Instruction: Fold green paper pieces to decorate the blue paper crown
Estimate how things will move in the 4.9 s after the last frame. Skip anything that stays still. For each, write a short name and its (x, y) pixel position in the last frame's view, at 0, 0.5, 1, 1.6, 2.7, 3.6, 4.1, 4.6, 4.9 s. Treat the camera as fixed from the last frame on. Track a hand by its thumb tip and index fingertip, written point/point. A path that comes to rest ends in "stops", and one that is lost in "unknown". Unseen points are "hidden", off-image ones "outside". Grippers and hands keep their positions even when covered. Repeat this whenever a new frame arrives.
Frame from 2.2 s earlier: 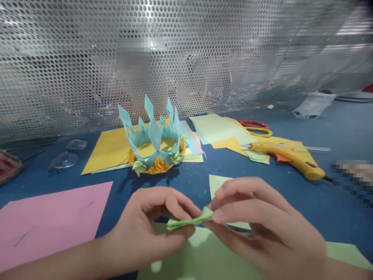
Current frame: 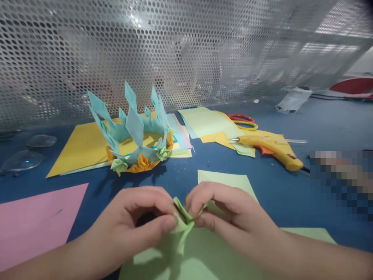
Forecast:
small folded green paper piece: (186, 222) (183, 235) (182, 227) (183, 234) (181, 220) (180, 224) (171, 217) (180, 220) (176, 211)
left hand: (177, 222)/(184, 235) (176, 239)/(179, 214) (180, 226)/(185, 224) (175, 232)/(186, 234) (181, 211)/(182, 230) (178, 216)/(169, 239) (178, 206)/(168, 221) (182, 217)/(163, 213) (184, 211)/(159, 211)
right hand: (195, 211)/(194, 224) (194, 227)/(188, 240) (191, 223)/(199, 216) (193, 228)/(186, 241) (198, 215)/(188, 230) (193, 217)/(180, 226) (189, 228)/(179, 231) (213, 206)/(189, 229) (195, 228)/(184, 230)

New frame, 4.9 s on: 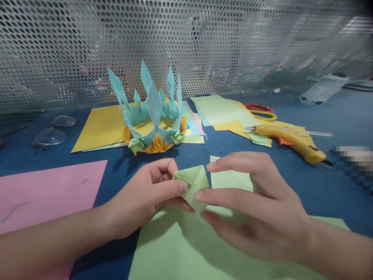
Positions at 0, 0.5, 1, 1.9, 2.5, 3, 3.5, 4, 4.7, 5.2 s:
small folded green paper piece: (192, 186) (196, 186) (197, 183) (197, 190) (188, 194) (193, 195) (195, 191) (196, 185) (198, 193) (198, 194)
left hand: (201, 185)/(175, 185) (194, 188)/(192, 185) (204, 201)/(214, 176) (198, 192)/(197, 172) (201, 206)/(190, 191) (208, 210)/(185, 192) (205, 202)/(195, 188) (204, 196)/(195, 185) (177, 196)/(200, 198) (189, 194)/(199, 200)
right hand: (209, 201)/(200, 202) (201, 198)/(200, 203) (209, 182)/(211, 199) (203, 197)/(194, 166) (198, 197)/(200, 206) (203, 203)/(203, 215) (202, 194)/(207, 208) (204, 189)/(211, 187) (200, 190)/(198, 188) (208, 192)/(203, 205)

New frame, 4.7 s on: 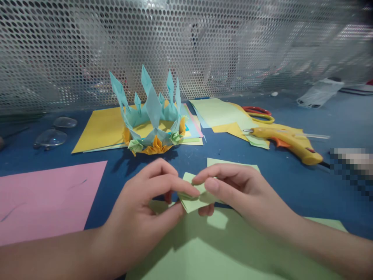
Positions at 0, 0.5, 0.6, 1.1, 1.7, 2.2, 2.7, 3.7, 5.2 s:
small folded green paper piece: (195, 194) (195, 195) (196, 188) (195, 193) (190, 196) (189, 206) (187, 201) (188, 188) (189, 185)
left hand: (175, 197)/(197, 198) (186, 194)/(196, 201) (188, 194)/(193, 204) (191, 184)/(197, 196) (195, 185)/(191, 198) (197, 192)/(186, 208) (201, 204)/(191, 210) (191, 176)/(173, 186) (197, 204)/(176, 188)
right hand: (196, 190)/(195, 188) (205, 192)/(199, 205) (205, 190)/(200, 197) (207, 185)/(196, 193) (216, 188)/(197, 199) (201, 193)/(194, 202) (207, 191)/(205, 195) (205, 197)/(207, 216) (202, 188)/(202, 203)

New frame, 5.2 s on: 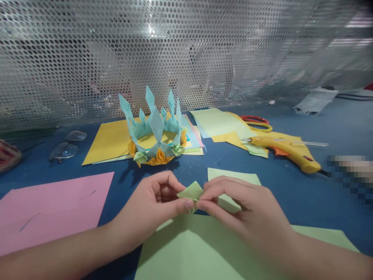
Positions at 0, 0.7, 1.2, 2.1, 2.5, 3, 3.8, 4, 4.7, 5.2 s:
small folded green paper piece: (192, 194) (191, 193) (190, 192) (188, 193) (187, 194) (191, 202) (196, 201) (195, 201) (189, 208) (192, 207)
left hand: (200, 213)/(179, 198) (200, 204)/(177, 197) (196, 199)/(178, 196) (195, 196)/(179, 191) (196, 200)/(197, 192) (194, 208)/(193, 203) (202, 212)/(198, 207) (199, 207)/(200, 211) (201, 229)/(191, 220) (196, 211)/(192, 218)
right hand: (204, 198)/(204, 212) (199, 199)/(214, 190) (198, 197)/(201, 204) (196, 198)/(204, 212) (204, 200)/(207, 213) (203, 200)/(201, 210) (214, 201)/(206, 211) (212, 203)/(202, 213) (203, 223)/(196, 224) (202, 205)/(200, 215)

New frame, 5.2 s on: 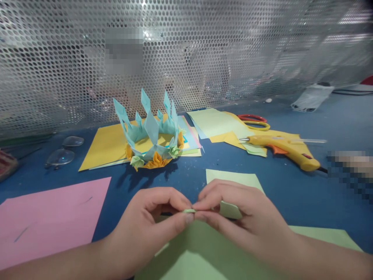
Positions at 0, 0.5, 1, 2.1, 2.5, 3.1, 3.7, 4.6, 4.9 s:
small folded green paper piece: (189, 212) (188, 214) (191, 201) (193, 199) (191, 195) (191, 198) stops
left hand: (194, 215)/(189, 224) (189, 217)/(192, 227) (191, 203)/(179, 207) (194, 212)/(195, 218) (194, 208)/(191, 217) (191, 214)/(191, 217) (187, 202)/(181, 201) (194, 209)/(194, 209) (194, 213)/(192, 212)
right hand: (200, 209)/(197, 219) (202, 214)/(201, 226) (196, 214)/(194, 212) (194, 214)/(200, 213) (193, 210)/(198, 207) (190, 217)/(197, 209) (191, 204)/(195, 210) (188, 204)/(195, 205) (191, 198)/(194, 193)

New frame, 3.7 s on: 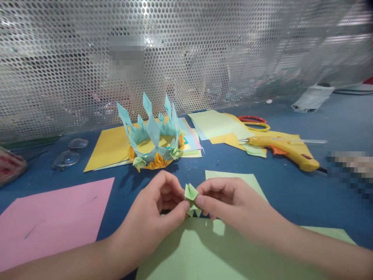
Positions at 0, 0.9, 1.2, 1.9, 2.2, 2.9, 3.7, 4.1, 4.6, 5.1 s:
small folded green paper piece: (192, 198) (190, 198) (191, 199) (196, 214) (196, 206) (188, 194) (187, 200) (192, 200) (191, 209) (190, 197)
left hand: (188, 201)/(182, 200) (194, 207)/(194, 207) (194, 211)/(192, 209) (193, 221)/(193, 219) (193, 210)/(202, 211) (192, 198)/(187, 197) (192, 198)/(199, 201) (193, 207)/(206, 194) (192, 208)/(221, 200) (191, 200)/(196, 189)
right hand: (191, 203)/(195, 209) (189, 202)/(195, 204) (191, 196)/(194, 192) (196, 219)/(199, 223) (201, 209)/(200, 217) (202, 199)/(191, 198) (203, 201)/(190, 213) (210, 208)/(195, 216) (201, 208)/(197, 223) (205, 202)/(201, 212)

